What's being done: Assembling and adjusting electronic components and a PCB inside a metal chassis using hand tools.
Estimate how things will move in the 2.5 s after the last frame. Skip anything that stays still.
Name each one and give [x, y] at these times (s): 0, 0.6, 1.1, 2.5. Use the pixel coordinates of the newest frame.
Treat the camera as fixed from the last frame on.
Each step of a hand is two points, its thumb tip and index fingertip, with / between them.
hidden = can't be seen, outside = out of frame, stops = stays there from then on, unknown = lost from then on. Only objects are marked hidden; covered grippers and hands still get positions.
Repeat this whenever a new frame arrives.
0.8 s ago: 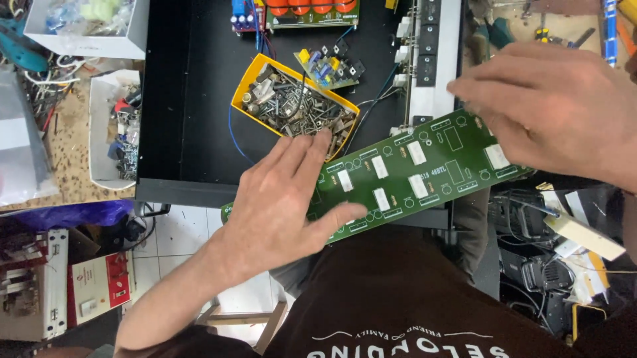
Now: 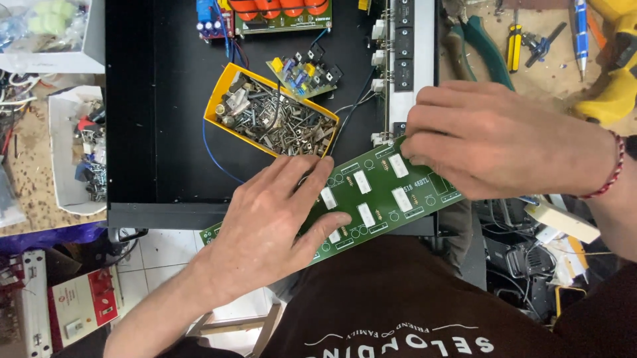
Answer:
right hand: [417, 148]/[417, 152] [400, 141]/[391, 137] [389, 133]/[388, 139] [427, 144]/[384, 136]

